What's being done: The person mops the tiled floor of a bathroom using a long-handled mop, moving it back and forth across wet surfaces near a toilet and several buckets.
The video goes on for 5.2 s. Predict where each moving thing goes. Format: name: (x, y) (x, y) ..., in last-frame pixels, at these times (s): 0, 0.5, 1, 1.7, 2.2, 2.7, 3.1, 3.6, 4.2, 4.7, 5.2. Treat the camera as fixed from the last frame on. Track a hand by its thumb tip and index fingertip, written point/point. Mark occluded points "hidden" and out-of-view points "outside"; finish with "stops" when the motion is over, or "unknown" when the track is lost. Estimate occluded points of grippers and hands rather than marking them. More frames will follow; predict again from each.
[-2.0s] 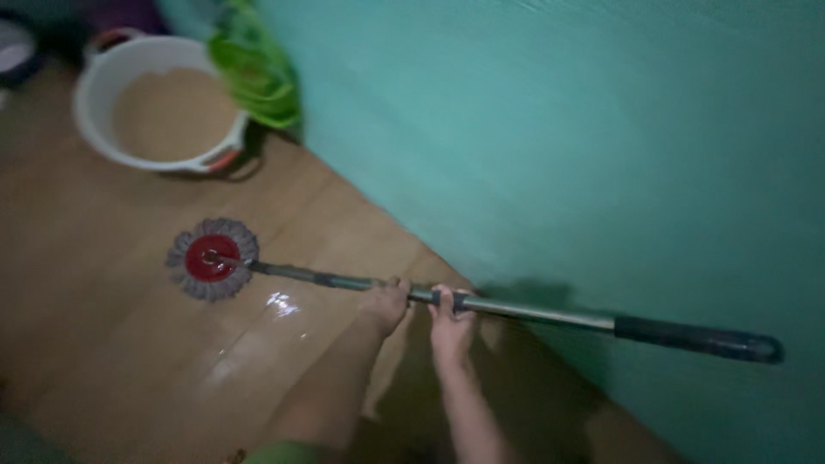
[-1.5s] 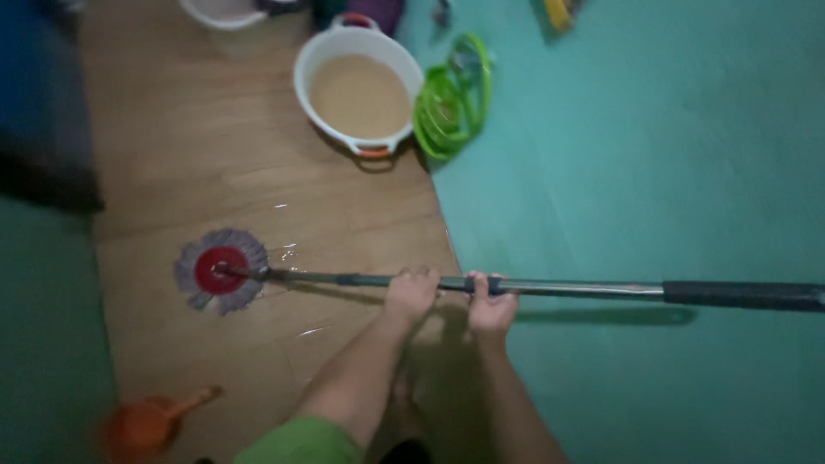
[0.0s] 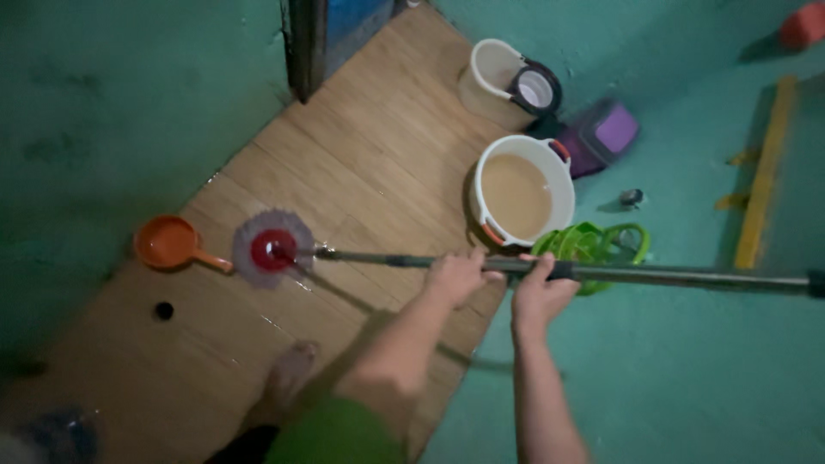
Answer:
long-handled spin mop with red and grey head: (470, 266) (419, 260) (357, 220) (265, 144) (183, 69) (220, 81) (228, 80) (335, 183) (307, 198) (291, 206) (312, 207)
left hand: (500, 274)/(474, 257) (400, 268)/(405, 260) (349, 233)/(346, 223) (112, 213)/(92, 203) outside outside outside (273, 252)/(258, 215) (253, 228)/(260, 213) (234, 224)/(229, 219) (234, 220)/(238, 217)
right hand: (548, 257)/(550, 261) (461, 243)/(454, 246) (386, 202)/(378, 202) (215, 176)/(225, 186) (143, 118)/(160, 121) (169, 119)/(188, 129) (172, 124)/(192, 131) (302, 179)/(301, 188) (271, 195)/(268, 205) (254, 207)/(253, 214) (254, 208)/(251, 221)

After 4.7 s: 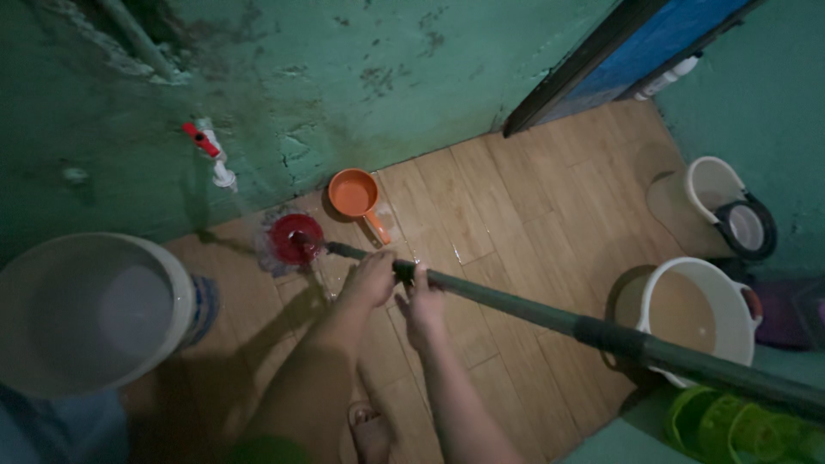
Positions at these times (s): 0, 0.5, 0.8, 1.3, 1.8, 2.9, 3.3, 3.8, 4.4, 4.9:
long-handled spin mop with red and grey head: (451, 284) (466, 293) (453, 252) (462, 239) (454, 252) (437, 277) (510, 300) (462, 282) stops
left hand: (398, 272)/(396, 264) (400, 268)/(400, 265) (363, 256)/(364, 252) (396, 245)/(408, 233) (408, 262)/(404, 252) (391, 279)/(395, 264) (462, 291)/(467, 288) (421, 273)/(426, 270) (427, 280)/(433, 273) (424, 281)/(429, 274)
right hand: (423, 268)/(414, 270) (425, 270)/(408, 274) (423, 258)/(432, 252) (490, 220)/(479, 223) (482, 239)/(473, 243) (464, 267)/(460, 269) (561, 297)/(552, 299) (498, 276)/(494, 275) stops

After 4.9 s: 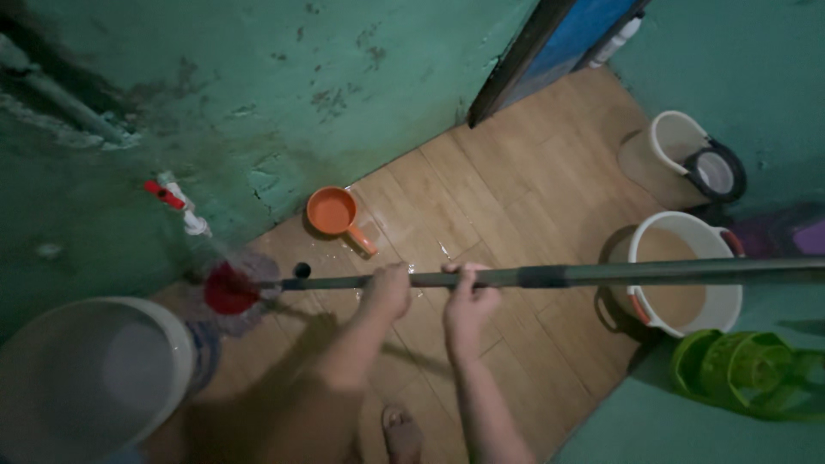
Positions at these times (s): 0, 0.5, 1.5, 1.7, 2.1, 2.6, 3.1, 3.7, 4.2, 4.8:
long-handled spin mop with red and grey head: (432, 280) (418, 260) (408, 262) (411, 266) (452, 261) (395, 279) (445, 274) (454, 283) (408, 288) (409, 276)
left hand: (402, 287)/(406, 279) (383, 269)/(389, 263) (370, 270)/(378, 260) (372, 274)/(377, 264) (425, 278)/(429, 267) (366, 286)/(371, 279) (423, 292)/(423, 278) (426, 295)/(426, 286) (379, 289)/(380, 285) (382, 279)/(383, 274)
right hand: (467, 269)/(465, 268) (446, 243)/(445, 244) (434, 246)/(429, 248) (435, 254)/(431, 255) (498, 240)/(493, 246) (428, 265)/(425, 267) (489, 251)/(483, 256) (499, 269)/(493, 275) (439, 279)/(434, 278) (444, 261)/(441, 264)

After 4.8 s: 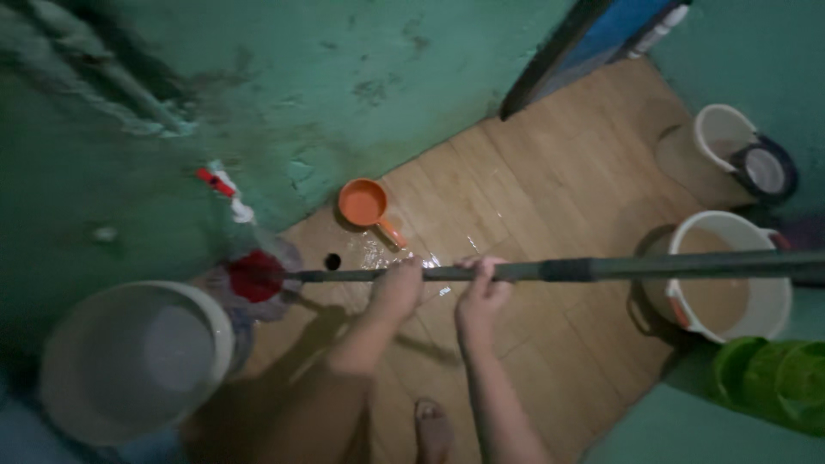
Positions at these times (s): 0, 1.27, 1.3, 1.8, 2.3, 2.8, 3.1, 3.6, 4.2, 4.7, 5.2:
long-handled spin mop with red and grey head: (445, 273) (400, 260) (401, 259) (415, 266) (426, 310) (586, 427) outside (550, 393) (573, 424) outside outside
red tap handle: (215, 183) (130, 183) (129, 184) (158, 170) (203, 227) hidden hidden hidden hidden hidden hidden
left hand: (415, 275)/(416, 270) (186, 197)/(173, 186) (191, 192)/(174, 185) (196, 193)/(151, 156) (404, 309)/(394, 293) (548, 414)/(549, 400) (626, 455)/(627, 446) (505, 360)/(515, 358) (532, 383)/(539, 383) outside outside
right hand: (485, 260)/(482, 263) (387, 261)/(404, 251) (387, 261)/(403, 251) (398, 265)/(414, 257) (455, 300)/(450, 299) (668, 444)/(660, 446) outside (590, 413)/(580, 410) (622, 460)/(615, 454) outside outside

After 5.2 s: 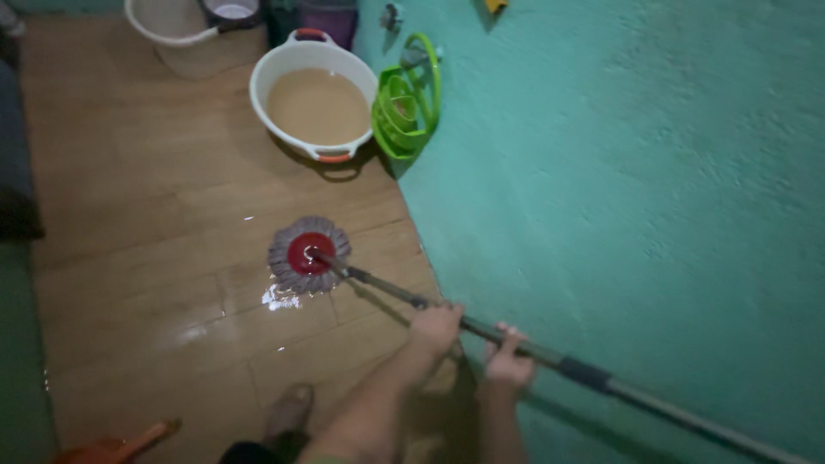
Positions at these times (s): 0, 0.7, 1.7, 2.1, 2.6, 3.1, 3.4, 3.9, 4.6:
long-handled spin mop with red and grey head: (483, 330) (328, 225) (485, 381) (465, 363) (419, 260) (448, 328) (505, 422) (493, 423) (453, 317)
left hand: (454, 327)/(455, 315) (321, 229)/(323, 208) (462, 367)/(467, 346) (446, 348)/(454, 336) (408, 270)/(415, 236) (436, 330)/(438, 301) (492, 428)/(497, 403) (477, 418)/(486, 407) (454, 340)/(472, 322)
right hand: (515, 330)/(509, 328) (329, 223)/(332, 217) (538, 434)/(538, 429) (504, 410)/(495, 398) (441, 287)/(442, 285) (475, 350)/(475, 348) outside/(551, 458) (517, 448)/(521, 454) (464, 324)/(459, 323)

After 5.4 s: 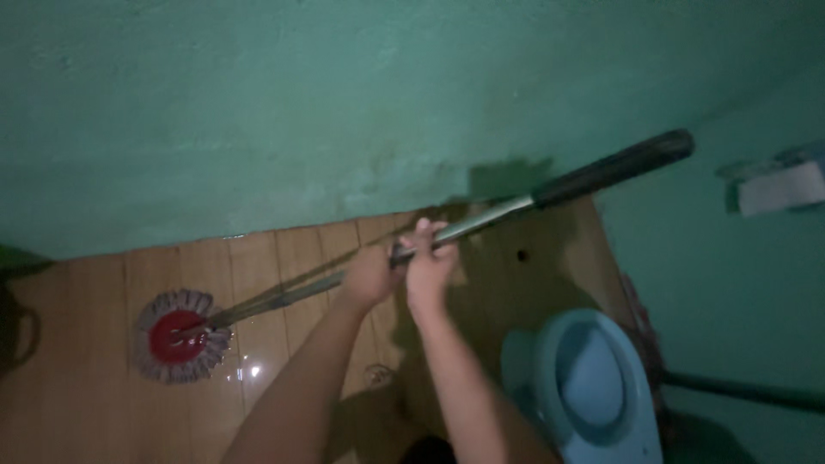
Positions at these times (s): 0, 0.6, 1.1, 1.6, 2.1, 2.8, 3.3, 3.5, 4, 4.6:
long-handled spin mop with red and grey head: (380, 262) (221, 319) (232, 315) (436, 272) (396, 259) (155, 303) (327, 275) (386, 268) (335, 268) (172, 335)
left hand: (402, 263)/(392, 257) (237, 316)/(235, 309) (247, 318)/(245, 310) (479, 276)/(466, 267) (443, 259)/(426, 248) (183, 306)/(166, 286) (343, 282)/(337, 267) (415, 271)/(401, 258) (359, 270)/(346, 261) (194, 342)/(186, 317)
right hand: (423, 221)/(423, 235) (252, 290)/(256, 295) (259, 281)/(256, 301) (522, 230)/(514, 246) (473, 221)/(469, 240) (172, 304)/(179, 299) (386, 257)/(386, 248) (474, 233)/(458, 241) (402, 222)/(388, 233) (216, 299)/(212, 304)

